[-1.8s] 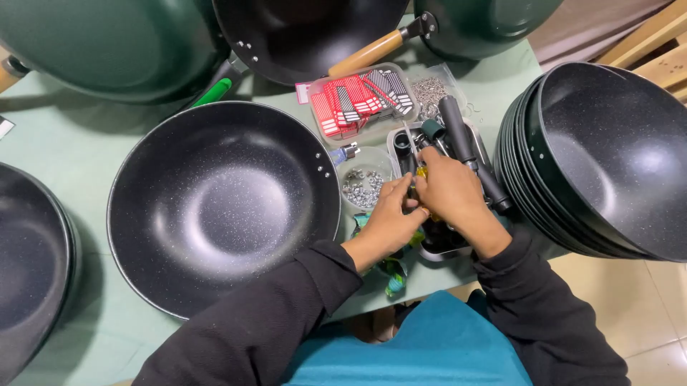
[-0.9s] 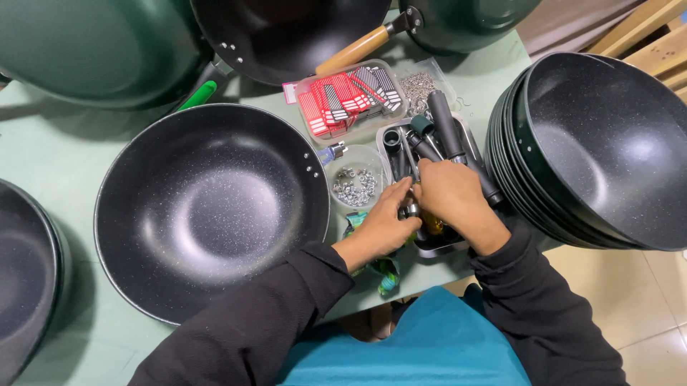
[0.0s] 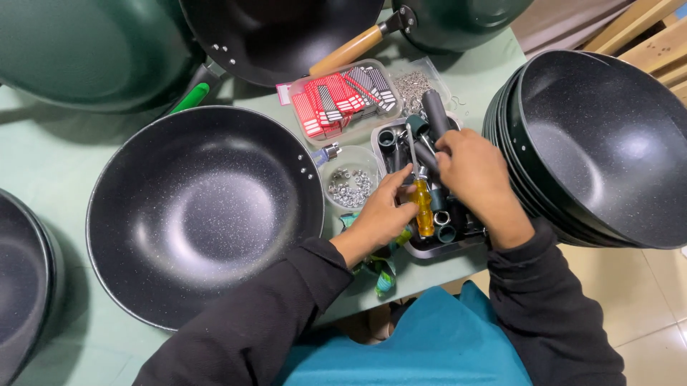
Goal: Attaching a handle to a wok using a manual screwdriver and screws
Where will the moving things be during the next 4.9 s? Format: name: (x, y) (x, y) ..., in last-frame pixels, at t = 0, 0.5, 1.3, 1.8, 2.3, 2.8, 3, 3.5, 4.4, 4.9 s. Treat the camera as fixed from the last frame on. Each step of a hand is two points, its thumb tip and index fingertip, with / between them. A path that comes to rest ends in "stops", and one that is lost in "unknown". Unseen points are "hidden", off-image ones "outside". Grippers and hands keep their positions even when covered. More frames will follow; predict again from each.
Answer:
yellow-handled screwdriver: (421, 189) (418, 202) (420, 202) stops
black tubular wok handle: (437, 118) (437, 118) (437, 118) (436, 114) (438, 108) (421, 89) (403, 109) (374, 116) (357, 138) (352, 144)
left hand: (413, 210)/(410, 166) (413, 209)/(411, 158) (416, 208)/(394, 157) (411, 206)/(399, 153) (414, 207)/(402, 155) (397, 170)/(366, 126) (391, 148)/(383, 110) (357, 149)/(352, 120) (352, 149)/(353, 114) (355, 158)/(355, 124)
right hand: (441, 154)/(441, 148) (414, 157)/(420, 150) (412, 137)/(410, 142) (424, 121)/(423, 124) (432, 120)/(447, 90) (413, 108)/(459, 49) (395, 115)/(461, 51) (363, 149)/(344, 112) (349, 152)/(359, 123) (335, 152)/(351, 124)

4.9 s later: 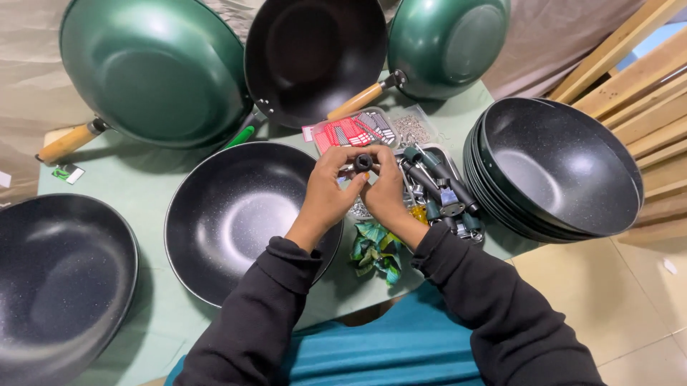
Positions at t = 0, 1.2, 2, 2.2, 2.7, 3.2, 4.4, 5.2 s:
black tubular wok handle: (364, 163) (370, 193) (379, 184) (383, 184) (379, 185) (380, 181) (375, 156) (376, 155)
left hand: (366, 174)/(366, 150) (345, 197)/(347, 174) (348, 200)/(346, 181) (351, 199)/(347, 184) stops
right hand: (350, 172)/(362, 152) (347, 189)/(349, 175) (358, 176)/(364, 171) (363, 176)/(368, 170) (359, 178)/(363, 172) (362, 176)/(366, 169) (356, 156)/(366, 143) (354, 158)/(366, 135)

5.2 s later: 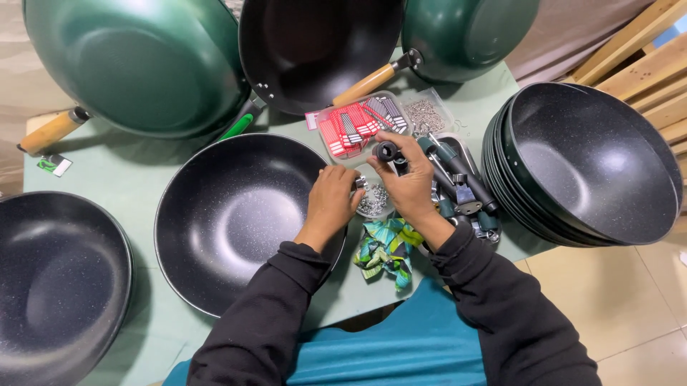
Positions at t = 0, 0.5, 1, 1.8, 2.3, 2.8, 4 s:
black tubular wok handle: (386, 153) (385, 155) (387, 155) (391, 159) (407, 142) (404, 144) (395, 168)
right hand: (363, 158)/(377, 133) (361, 163)/(382, 147) (397, 138)/(421, 115) (404, 143)/(407, 127) (394, 142)/(425, 114) (387, 152)/(403, 128) (394, 178)/(382, 157)

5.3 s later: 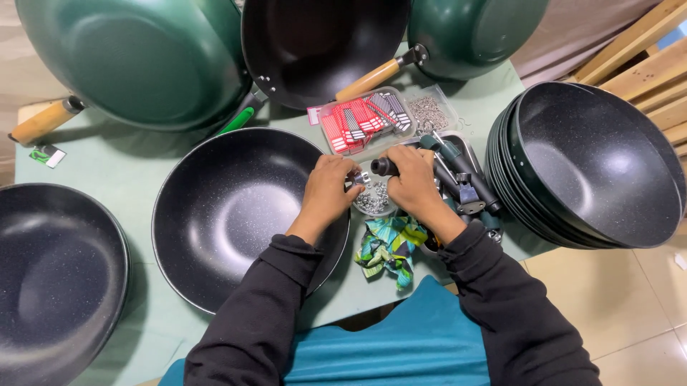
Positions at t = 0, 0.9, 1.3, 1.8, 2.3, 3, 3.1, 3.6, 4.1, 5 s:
right hand: (398, 179)/(381, 163) (391, 157)/(388, 147) (394, 184)/(388, 157) (392, 181)/(382, 167) (389, 183)/(379, 167) (394, 174)/(384, 156) (393, 171)/(384, 155) (396, 174)/(380, 165) (384, 175)/(366, 168) (390, 171)/(373, 164)

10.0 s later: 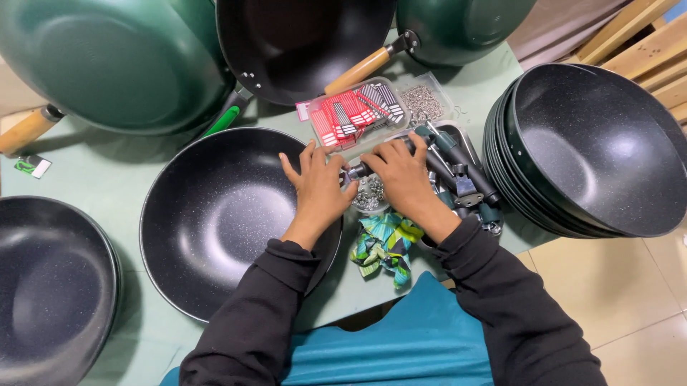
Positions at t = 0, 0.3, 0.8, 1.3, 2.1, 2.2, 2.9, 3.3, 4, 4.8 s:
left hand: (353, 184)/(342, 173) (352, 185)/(342, 174) (352, 184)/(342, 173) (355, 183)/(346, 172) (352, 184)/(344, 174) (351, 184)/(343, 174) (352, 186)/(343, 173) (351, 186)/(343, 173) (340, 180)/(336, 168) (348, 186)/(341, 172)

